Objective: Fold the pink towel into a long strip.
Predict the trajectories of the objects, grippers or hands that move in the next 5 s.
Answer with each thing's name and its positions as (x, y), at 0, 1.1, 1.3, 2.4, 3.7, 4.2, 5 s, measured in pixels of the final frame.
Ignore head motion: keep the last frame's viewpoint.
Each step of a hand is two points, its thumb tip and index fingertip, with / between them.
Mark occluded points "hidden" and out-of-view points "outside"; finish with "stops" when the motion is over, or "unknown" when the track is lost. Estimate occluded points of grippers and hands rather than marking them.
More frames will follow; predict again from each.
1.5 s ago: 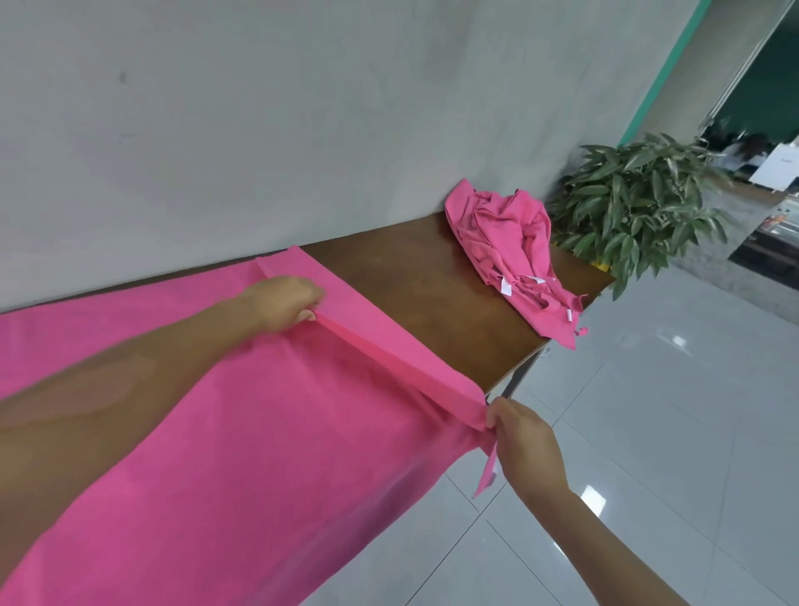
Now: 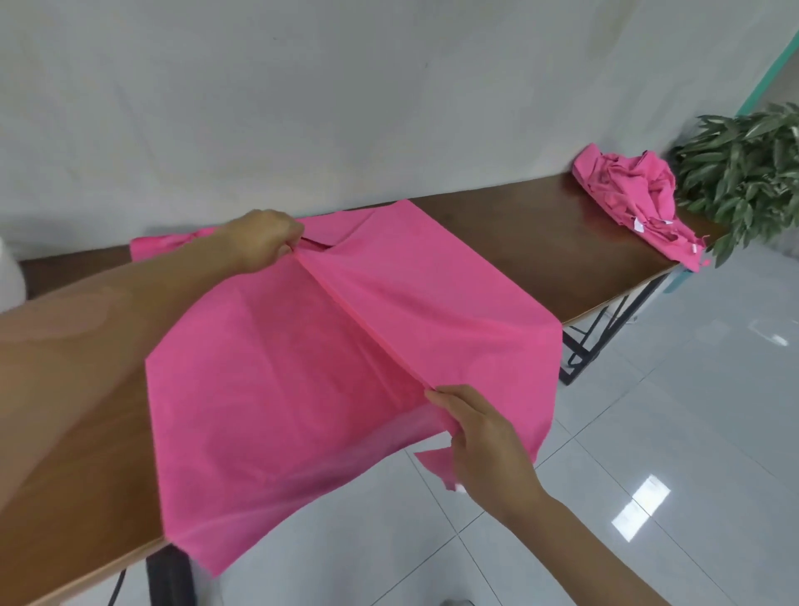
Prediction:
pink towel: (350, 362) (316, 344) (308, 326) (305, 328) (294, 297) (288, 292) (311, 310)
left hand: (280, 247)/(284, 248) (107, 308)/(117, 310) (150, 290)/(151, 297) (229, 304)/(227, 299) (158, 251)/(154, 253) (139, 232)/(136, 239) (163, 291)/(168, 293)
right hand: (448, 442)/(426, 392) (283, 425)/(234, 401) (317, 360)/(277, 346) (313, 247)/(290, 242) (331, 225)/(316, 218) (346, 210)/(363, 217) (354, 211)/(363, 218)

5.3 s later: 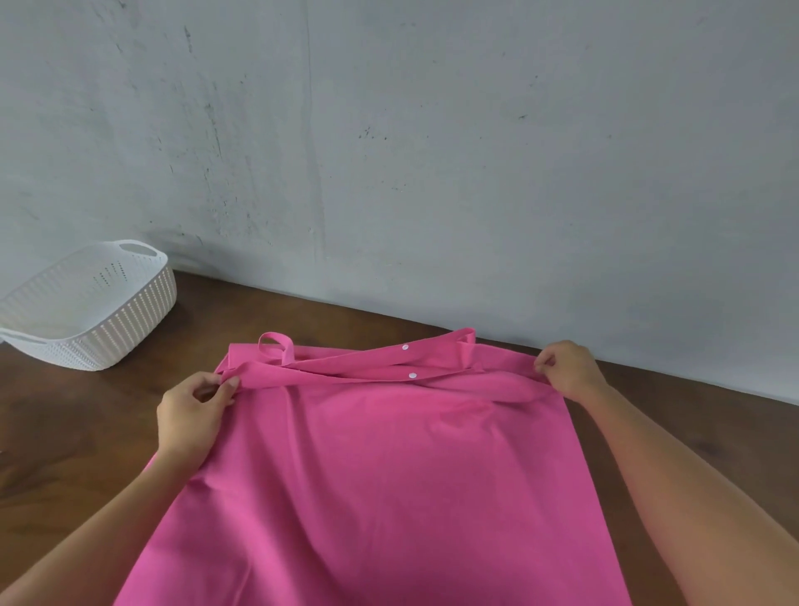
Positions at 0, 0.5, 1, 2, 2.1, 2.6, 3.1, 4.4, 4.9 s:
pink towel: (381, 487) (391, 500) (386, 522) outside outside outside outside hidden hidden
left hand: (237, 382)/(235, 389) (236, 381)/(234, 392) (235, 385)/(232, 391) (10, 505)/(16, 512) outside outside outside unknown
right hand: (546, 369)/(535, 374) (628, 394)/(609, 393) (671, 478)/(658, 460) outside outside outside outside unknown

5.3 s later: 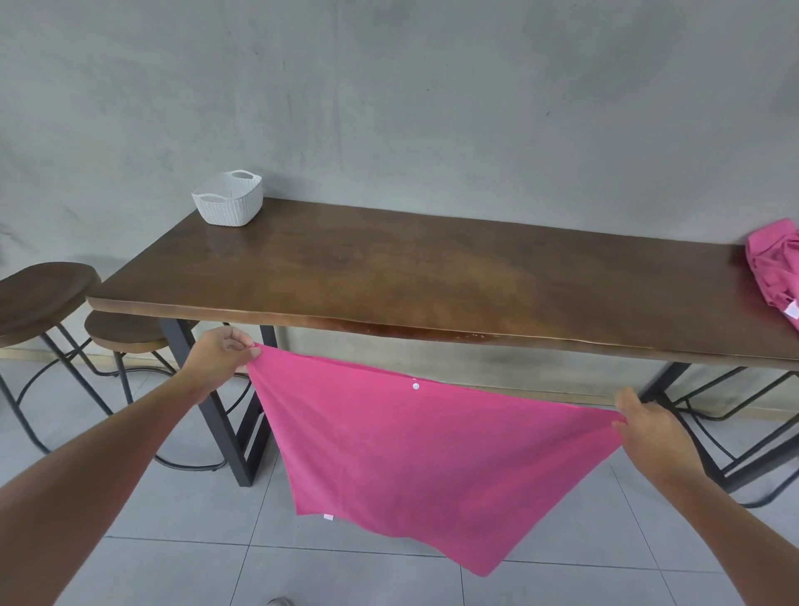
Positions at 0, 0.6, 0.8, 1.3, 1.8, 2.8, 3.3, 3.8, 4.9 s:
pink towel: (418, 456) (389, 419) (387, 391) (396, 351) (406, 347) (404, 302) (405, 297) (398, 318) (398, 318)
left hand: (257, 353)/(249, 351) (237, 303)/(242, 307) (245, 288)/(249, 291) (270, 264)/(274, 266) (295, 255)/(298, 257) (316, 206)/(319, 206) (317, 201)/(316, 204) (345, 210)/(324, 201) (513, 262)/(513, 263)
right hand: (634, 431)/(636, 425) (565, 347)/(561, 352) (560, 320)/(553, 321) (547, 299)/(546, 300) (532, 283)/(529, 287) (497, 227)/(496, 229) (489, 219)/(490, 219) (480, 240)/(488, 235) (527, 310)/(534, 310)

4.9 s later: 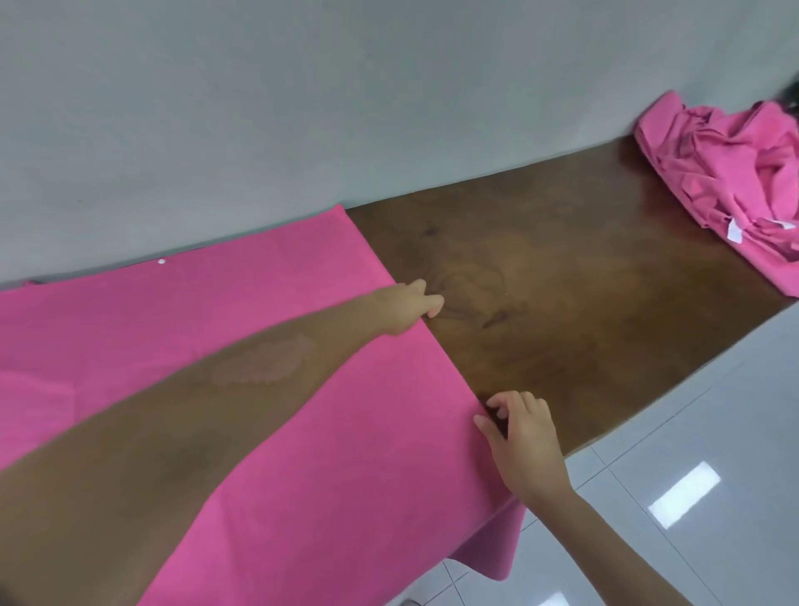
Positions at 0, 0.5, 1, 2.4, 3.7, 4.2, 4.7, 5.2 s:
pink towel: (262, 456) (284, 475) (274, 468) (94, 546) (35, 602) outside outside outside
left hand: (418, 313)/(421, 320) (409, 317)/(400, 301) (384, 310)/(385, 303) outside outside outside outside outside
right hand: (481, 416)/(488, 408) (499, 449)/(521, 463) (506, 482)/(525, 480) outside outside outside outside outside/(150, 603)

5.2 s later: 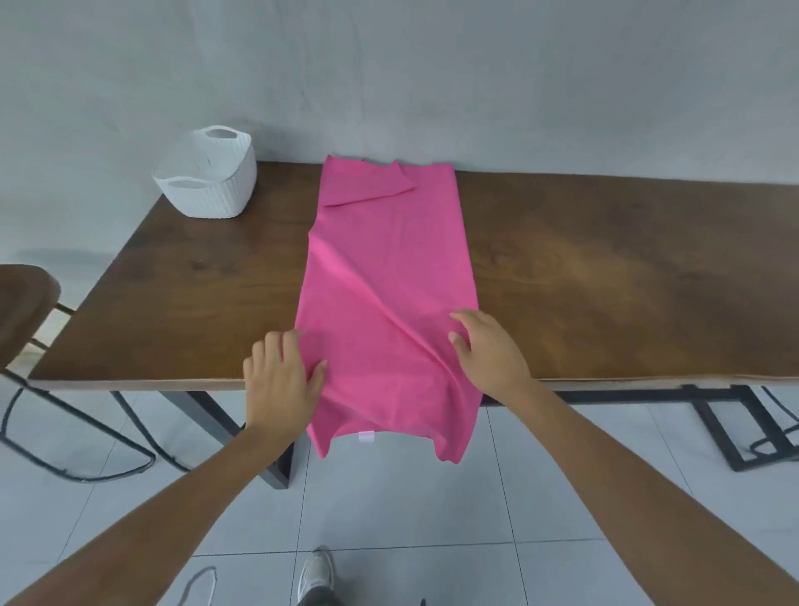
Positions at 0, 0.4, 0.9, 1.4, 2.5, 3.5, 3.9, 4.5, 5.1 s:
pink towel: (390, 300) (390, 309) (391, 303) (389, 290) (395, 243) (386, 237) (384, 228) (401, 309) (409, 375)
left hand: (318, 364)/(298, 345) (281, 373)/(284, 381) (286, 323)/(271, 335) (350, 204)/(346, 191) (406, 163)/(390, 172) (334, 162)/(323, 161) (336, 128)/(326, 136) (355, 237)/(344, 239) (345, 425)/(342, 425)
right hand: (456, 334)/(453, 315) (459, 332)/(456, 309) (452, 305)/(454, 296) (446, 244)/(445, 236) (451, 173)/(420, 150) (439, 157)/(448, 166) (459, 141)/(451, 150) (487, 226)/(492, 231) (514, 381)/(518, 385)

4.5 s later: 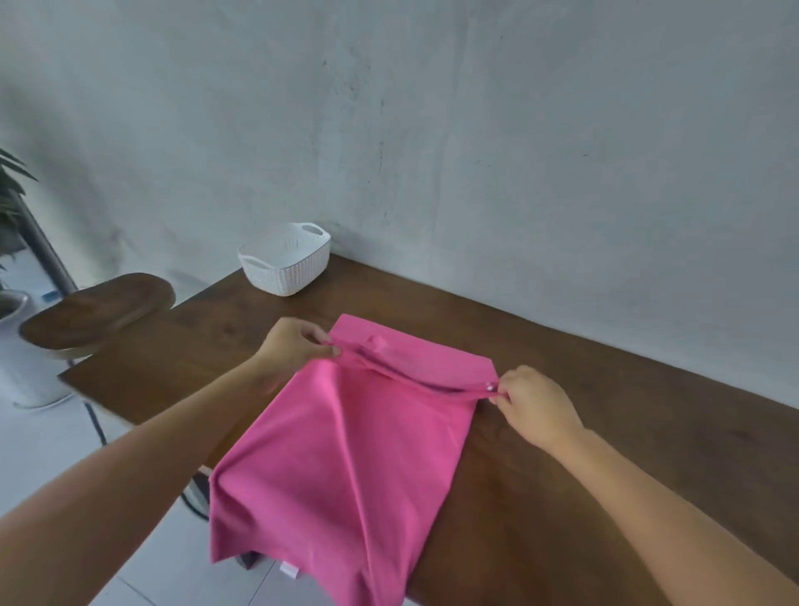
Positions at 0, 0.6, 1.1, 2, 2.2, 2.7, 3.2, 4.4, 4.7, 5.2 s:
pink towel: (356, 450) (320, 535) outside outside outside outside outside (465, 491) (470, 427) (475, 384)
left hand: (337, 358)/(327, 357) (214, 563)/(208, 562) (55, 595)/outside outside outside (116, 539)/(105, 522) (287, 455)/(292, 460) (413, 355)/(419, 356) (433, 312)/(435, 314) (449, 288)/(451, 288)
right hand: (492, 393)/(500, 400) outside outside outside outside outside outside (571, 415)/(566, 412) (567, 363)/(563, 361) (562, 327)/(562, 324)

